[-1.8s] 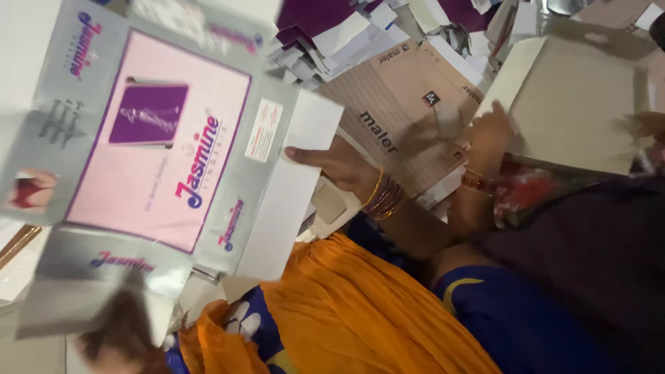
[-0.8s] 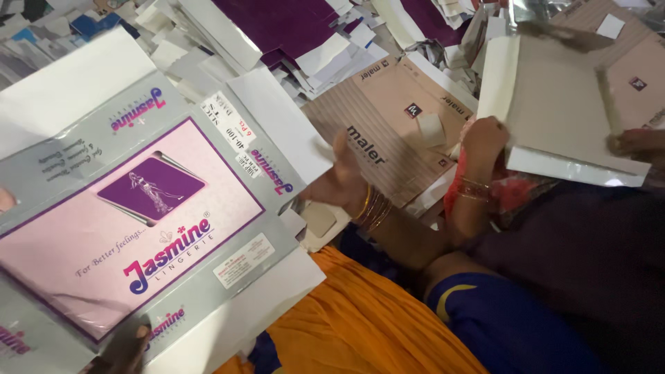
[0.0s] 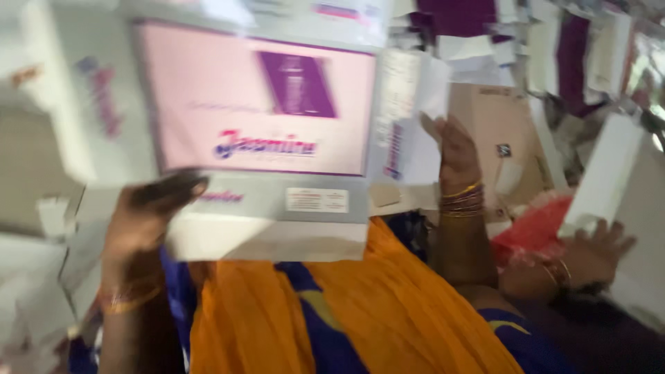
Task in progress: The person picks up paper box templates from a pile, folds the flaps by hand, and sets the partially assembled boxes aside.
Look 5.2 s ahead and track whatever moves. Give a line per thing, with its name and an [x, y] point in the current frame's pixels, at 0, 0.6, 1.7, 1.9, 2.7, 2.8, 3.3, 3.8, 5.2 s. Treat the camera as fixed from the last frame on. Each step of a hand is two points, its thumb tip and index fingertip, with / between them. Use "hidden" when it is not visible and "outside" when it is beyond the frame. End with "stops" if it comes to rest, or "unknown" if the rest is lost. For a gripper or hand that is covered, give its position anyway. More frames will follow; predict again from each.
pink and grey Jasmine box template: [258, 101] [293, 83] outside outside outside outside outside outside outside
left hand: [183, 199]/[202, 184] [220, 169]/[200, 137] [233, 186]/[233, 172] [233, 187]/[234, 173] [220, 190]/[221, 177] [219, 185]/[220, 172] [236, 189]/[239, 175] [229, 184]/[232, 172] [94, 185]/[70, 173]
right hand: [446, 120]/[430, 106] [428, 111]/[434, 96] [484, 24]/[494, 36] [483, 24]/[481, 37] [476, 34]/[505, 18] [478, 34]/[501, 21] [495, 26]/[494, 33] [487, 58]/[504, 47] [383, 95]/[375, 75]

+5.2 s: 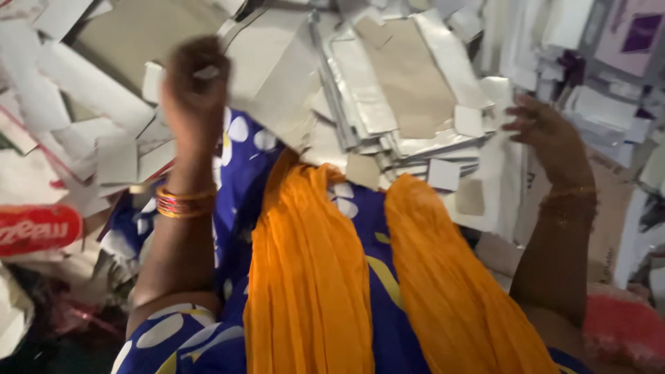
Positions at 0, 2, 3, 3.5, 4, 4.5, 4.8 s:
white box template with orange pattern: [140, 36] [269, 17] [512, 111] [548, 138] [571, 140] [530, 154] [514, 134]
left hand: [227, 76]/[215, 55] [234, 97]/[259, 49] [384, 152]/[396, 130] [405, 198]/[427, 96] [400, 205]/[423, 158] [422, 127]/[409, 29] [371, 124]/[372, 77]
right hand: [518, 129]/[517, 106] [454, 168]/[438, 139] [502, 170]/[502, 172] [543, 190]/[579, 165] [582, 194]/[614, 179] [642, 200]/[662, 170] [659, 182]/[648, 158]

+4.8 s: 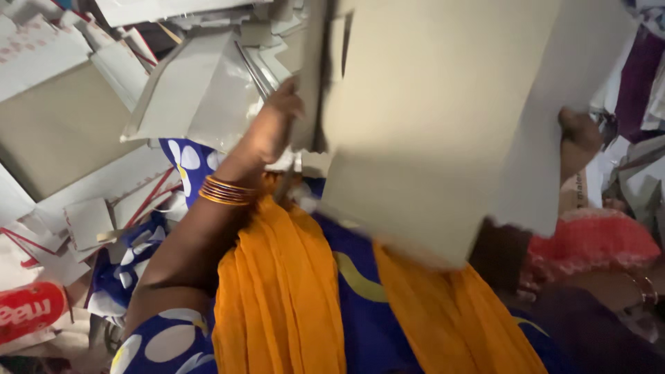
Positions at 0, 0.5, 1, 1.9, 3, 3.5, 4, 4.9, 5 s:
white box template with orange pattern: [436, 109] [327, 54] [328, 60] [414, 70] [452, 74] [403, 63] [425, 51] [455, 66] [449, 60]
left hand: [311, 134]/[300, 90] [290, 106]/[287, 91] [339, 147]/[338, 130] [359, 186]/[364, 148] [296, 40]/[281, 4] [267, 142]/[271, 109] [276, 120]/[278, 91] [318, 120]/[309, 97] [329, 127]/[311, 99]
right hand: [568, 119]/[552, 100] [534, 113]/[519, 108] [349, 113]/[349, 77] [426, 96]/[407, 86] [493, 115]/[497, 132] [498, 106]/[506, 123] [523, 69]/[565, 57] [432, 123]/[424, 122] [429, 135]/[424, 124]

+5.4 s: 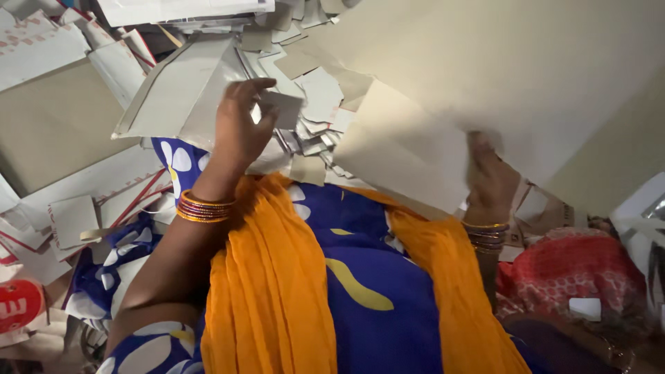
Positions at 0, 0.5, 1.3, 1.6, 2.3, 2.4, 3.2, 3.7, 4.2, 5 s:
white box template with orange pattern: [499, 88] [543, 68] [367, 116] [381, 94] [384, 86] [387, 87] [602, 37] [521, 27] [498, 48] hidden
small square cardboard flap: [281, 109] hidden hidden hidden hidden hidden [270, 83] stops
left hand: [279, 107]/[274, 81] [299, 76]/[284, 41] [263, 107]/[267, 57] [260, 91]/[254, 45] [249, 81]/[242, 42] [257, 82]/[251, 55] [304, 134]/[294, 103] [299, 131]/[296, 118] [274, 128]/[277, 112] [325, 120]/[336, 99]
right hand: [482, 143]/[479, 123] [537, 94]/[533, 76] [428, 168]/[407, 151] [472, 144]/[486, 120] [479, 144]/[486, 136] [482, 144]/[490, 132] [584, 41]/[580, 36] [519, 75]/[532, 87] [327, 162]/[312, 127] [332, 175]/[327, 157]

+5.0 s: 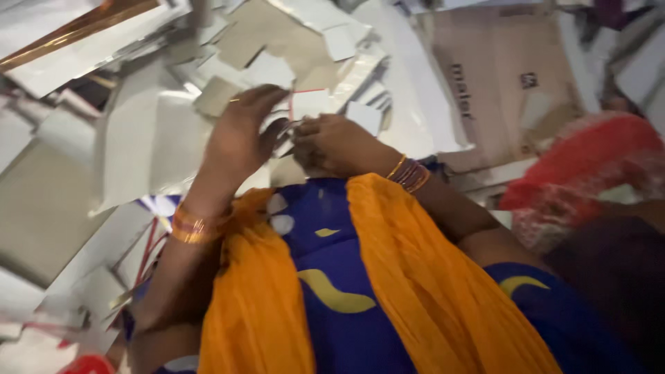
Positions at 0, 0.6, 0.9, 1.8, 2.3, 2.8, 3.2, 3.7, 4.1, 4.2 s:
pink and grey Jasmine box template: [275, 47] [287, 67] [287, 73] [296, 79] [299, 79] [301, 71] [305, 74] [314, 31] [341, 45] [327, 59]
left hand: [277, 119]/[279, 93] [338, 153]/[318, 90] [338, 138]/[331, 113] [326, 161]/[331, 132] [322, 159]/[323, 148] [316, 177]/[326, 134] [322, 179]/[324, 129] [322, 172]/[315, 128] [327, 185]/[324, 131] [270, 165]/[313, 124]
right hand: [311, 166]/[300, 149] [364, 114]/[374, 71] [355, 129]/[381, 61] [369, 111]/[383, 66] [380, 101]/[382, 83] [388, 101]/[398, 53] [392, 105]/[397, 53] [376, 114]/[378, 77] [369, 167]/[362, 168] [359, 155]/[319, 167]

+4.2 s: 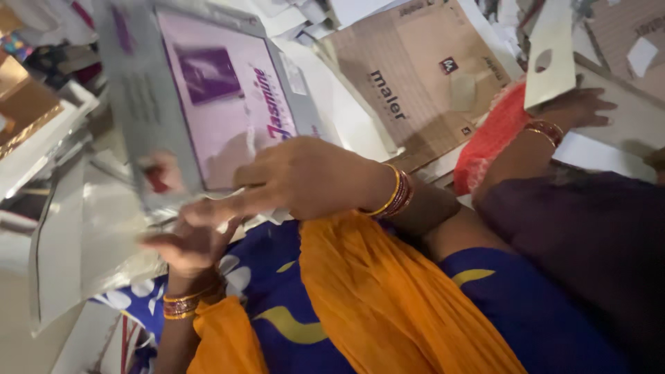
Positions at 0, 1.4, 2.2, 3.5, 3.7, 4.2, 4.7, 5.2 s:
pink and grey Jasmine box template: [223, 99] [228, 135] [276, 98] [246, 115] [242, 99] [226, 26] [197, 27] [140, 78]
left hand: [171, 234]/[215, 173] [167, 182]/[130, 158] [153, 192]/[120, 171] [140, 201]/[109, 179] [119, 204]/[85, 170] [176, 191]/[167, 177] [134, 210]/[136, 167] [166, 193]/[160, 190]
right hand: [258, 196]/[207, 227] [288, 249]/[275, 233] [356, 70]/[333, 51] [350, 53]/[350, 14] [358, 31]/outside [354, 27]/outside [332, 51]/[339, 15] [342, 78]/[294, 80]

